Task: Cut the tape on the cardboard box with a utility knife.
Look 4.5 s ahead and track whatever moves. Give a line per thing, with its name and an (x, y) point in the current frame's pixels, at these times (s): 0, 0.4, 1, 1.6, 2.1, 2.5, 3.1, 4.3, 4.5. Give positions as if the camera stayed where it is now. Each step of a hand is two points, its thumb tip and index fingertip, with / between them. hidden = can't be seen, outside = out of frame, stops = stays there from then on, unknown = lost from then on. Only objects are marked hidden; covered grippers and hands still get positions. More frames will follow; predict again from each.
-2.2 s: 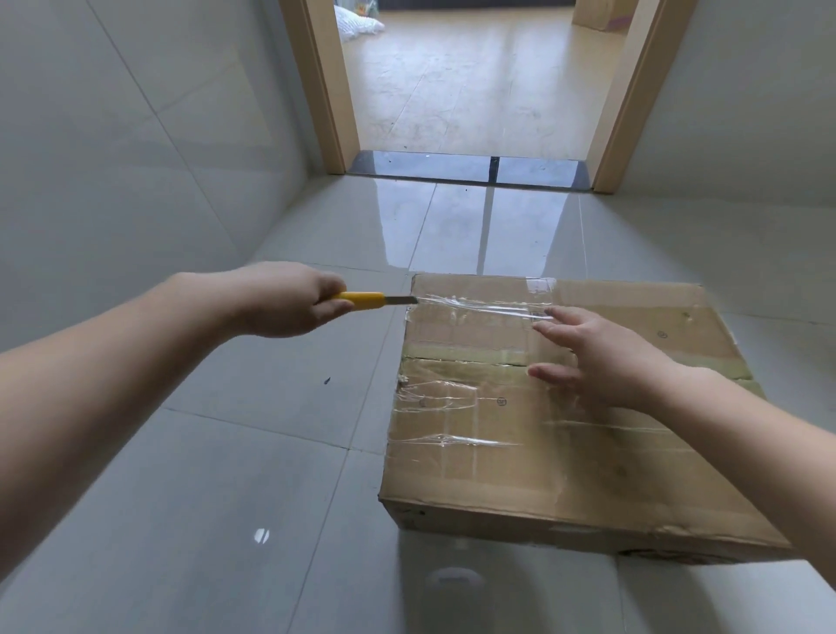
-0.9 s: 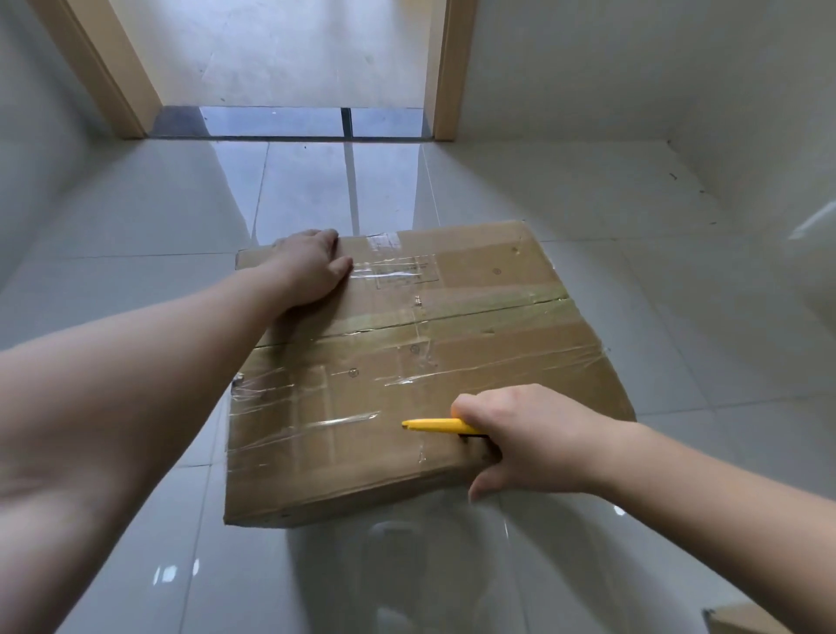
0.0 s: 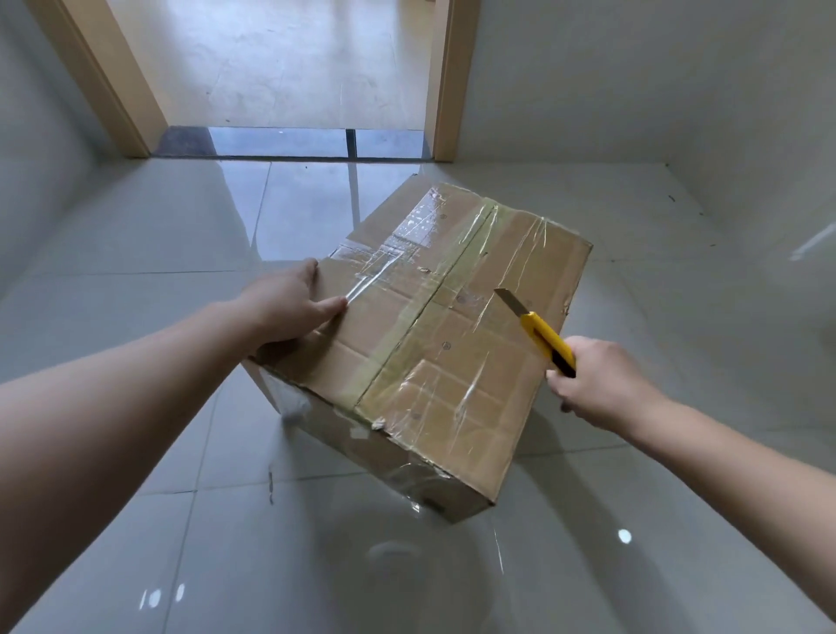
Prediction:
yellow utility knife: (549, 340) (485, 446) (676, 351) (709, 461) (691, 438) (685, 439) (666, 449) (600, 489) (598, 490)
cardboard box with clear and yellow tape: (421, 333) (423, 331) (503, 313) (529, 295) (522, 297) (529, 296) (521, 296) (511, 294) (513, 296)
left hand: (346, 298)/(317, 267) (349, 298)/(318, 263) (479, 365)/(437, 309) (572, 409)/(532, 405) (536, 422)/(533, 407) (566, 411)/(536, 403) (564, 408)/(528, 406) (564, 412)/(521, 407) (571, 411)/(522, 408)
right hand: (549, 369)/(562, 373) (460, 513)/(516, 471) (668, 382)/(698, 381) (710, 418)/(685, 440) (702, 402)/(666, 416) (696, 401)/(664, 414) (671, 410)/(645, 428) (591, 444)/(581, 471) (588, 444)/(577, 471)

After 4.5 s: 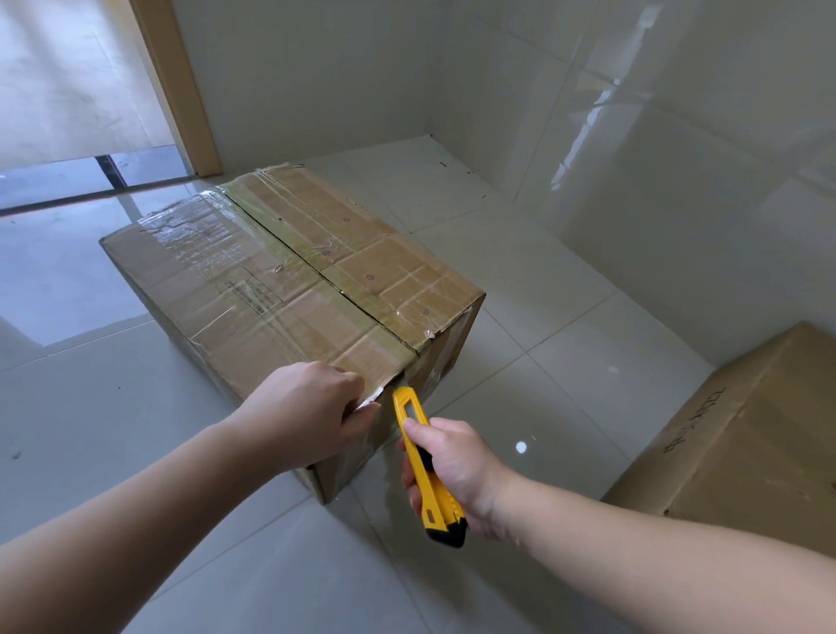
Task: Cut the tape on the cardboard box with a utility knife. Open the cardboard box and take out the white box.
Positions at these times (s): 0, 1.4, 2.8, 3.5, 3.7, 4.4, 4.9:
yellow utility knife: (425, 460) (440, 546) (517, 388) (600, 354) (617, 373) (622, 377) (622, 377)
cardboard box with clear and yellow tape: (298, 305) (302, 308) (318, 310) (318, 310) (318, 310) (318, 310) (324, 306)
left hand: (374, 402)/(335, 417) (383, 352)/(346, 371) (489, 392)/(485, 383) (541, 361)/(546, 343) (541, 357)/(544, 343) (504, 344)/(506, 347) (413, 383)/(390, 345)
right hand: (405, 422)/(402, 452) (410, 520)/(401, 541) (544, 399)/(550, 398) (613, 359)/(604, 367) (622, 380)/(615, 384) (569, 294)/(569, 295) (412, 373)/(397, 338)

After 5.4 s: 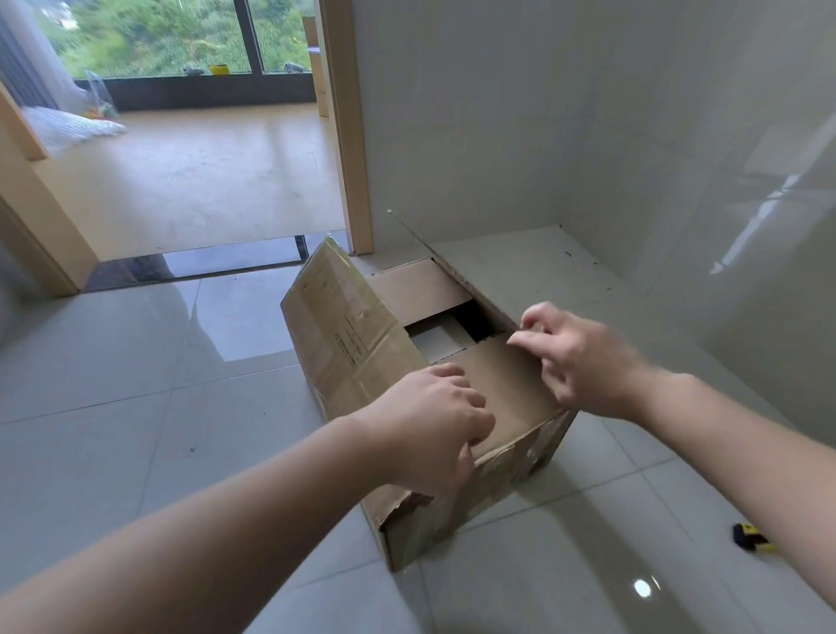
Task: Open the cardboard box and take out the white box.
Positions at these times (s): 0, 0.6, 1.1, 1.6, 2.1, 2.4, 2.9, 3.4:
cardboard box with clear and yellow tape: (431, 379) (432, 388) (430, 392) (429, 395) (415, 402) (425, 404) (423, 421) (463, 503)
left hand: (469, 449)/(468, 448) (338, 437)/(306, 377) (351, 421)/(328, 426) (378, 391)/(364, 399) (435, 369)/(416, 421) (504, 480)/(461, 474) (493, 510)/(469, 488) (554, 620)/(512, 571)
right hand: (555, 369)/(520, 347) (534, 357)/(560, 310) (516, 361)/(531, 359) (445, 365)/(447, 329) (485, 352)/(522, 375) (530, 496)/(519, 441) (499, 507)/(503, 472) (552, 632)/(544, 583)

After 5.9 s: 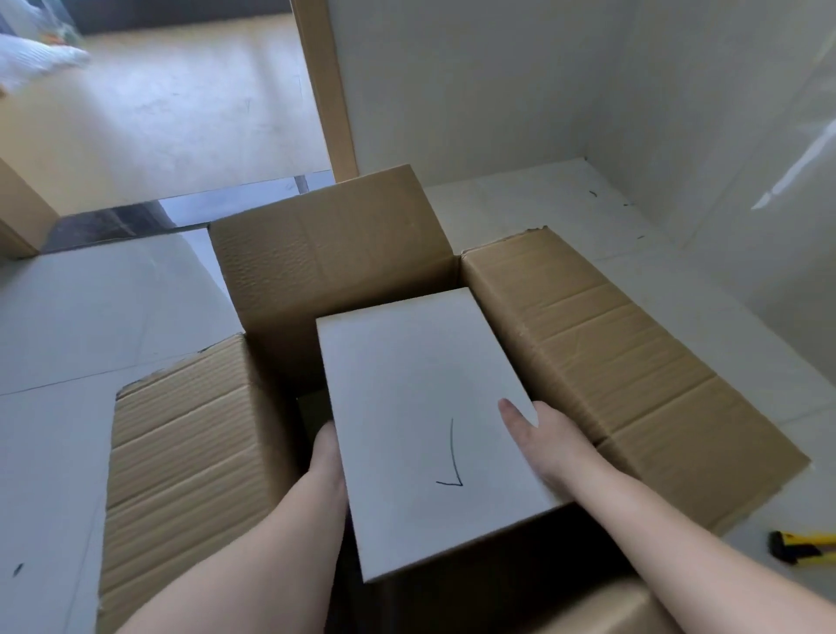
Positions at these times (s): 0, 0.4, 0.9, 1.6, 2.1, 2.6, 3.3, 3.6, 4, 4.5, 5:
cardboard box with clear and yellow tape: (431, 457) (431, 457) (431, 457) (431, 457) (431, 457) (431, 457) (431, 457) (431, 457) (431, 457) (434, 470) (253, 434)
white box with a check mark: (428, 425) (431, 307) outside outside (460, 127) (454, 173) stops
left hand: (362, 420)/(359, 431) (307, 258)/(389, 291) outside outside (452, 103)/(448, 122) (444, 136)/(435, 155) (463, 100)/(469, 98) (473, 74)/(480, 75) (366, 184)/(374, 184) (304, 423)/(252, 378) (99, 398)/(107, 393)
right hand: (499, 397)/(514, 413) (534, 331)/(546, 355) outside outside (466, 156)/(459, 169) (445, 176)/(449, 200) (492, 104)/(512, 123) (554, 73)/(583, 99) (571, 186)/(607, 203) (557, 390)/(585, 334) (400, 360)/(407, 338)

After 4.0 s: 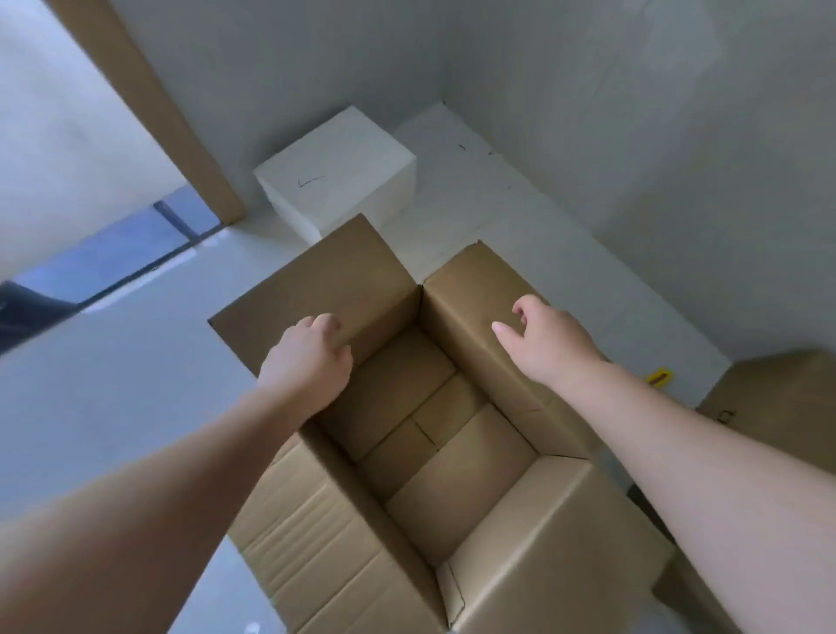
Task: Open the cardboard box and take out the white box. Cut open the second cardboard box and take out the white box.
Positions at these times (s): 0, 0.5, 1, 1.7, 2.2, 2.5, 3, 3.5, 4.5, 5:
cardboard box with clear and yellow tape: (438, 451) (448, 446) (325, 484) outside outside outside hidden hidden hidden hidden
cardboard box with a black stamp: (771, 431) (771, 431) (771, 431) (771, 431) (771, 431) (771, 431) (771, 431) (771, 431) (742, 514) (656, 490)
left hand: (343, 338)/(338, 319) (349, 489)/(288, 477) (187, 562)/(184, 554) outside outside (37, 620)/(31, 585) (464, 424)/(472, 402) (784, 521)/(778, 485) (713, 620)/(794, 618) (602, 554)/(662, 545)
right hand: (497, 317)/(515, 303) (499, 387)/(506, 342) (396, 417)/(395, 400) outside outside/(31, 627) (192, 554)/(203, 514) (633, 415)/(653, 399) outside outside (797, 482)/outside

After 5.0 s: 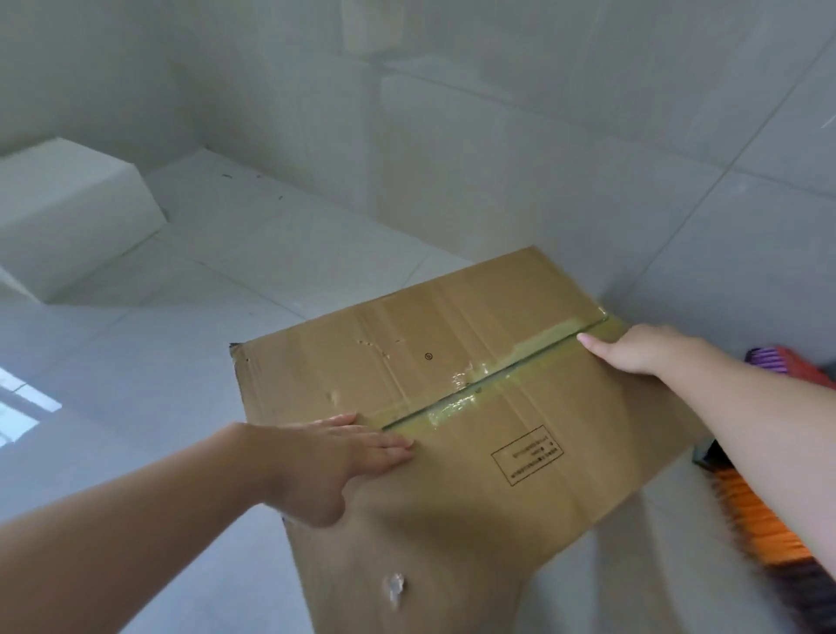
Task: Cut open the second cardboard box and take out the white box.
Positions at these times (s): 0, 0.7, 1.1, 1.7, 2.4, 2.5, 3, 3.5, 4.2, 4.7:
yellow utility knife: (444, 328) (444, 328) (444, 328) (444, 328) (423, 337) (422, 348) (402, 274) (345, 286) (366, 301) (433, 416)
cardboard box with a black stamp: (457, 412) (127, 472) (97, 482) (144, 456) (132, 460) (120, 456) (109, 447) stops
left hand: (338, 488)/(424, 446) (287, 434)/(266, 412) (340, 395)/(321, 382) (361, 350)/(339, 364) (354, 350)/(335, 365) (356, 352)/(335, 368) (347, 284)/(359, 303) (312, 241)/(347, 234) (337, 260)/(373, 256) (348, 616)/(330, 599)
right hand: (574, 334)/(630, 338) (321, 463)/(392, 407) (366, 396)/(402, 413) (438, 338)/(451, 322) (434, 344)/(436, 331) (433, 353)/(438, 341) (403, 287)/(396, 288) (349, 291)/(338, 326) (360, 278)/(347, 314) (421, 400)/(419, 419)

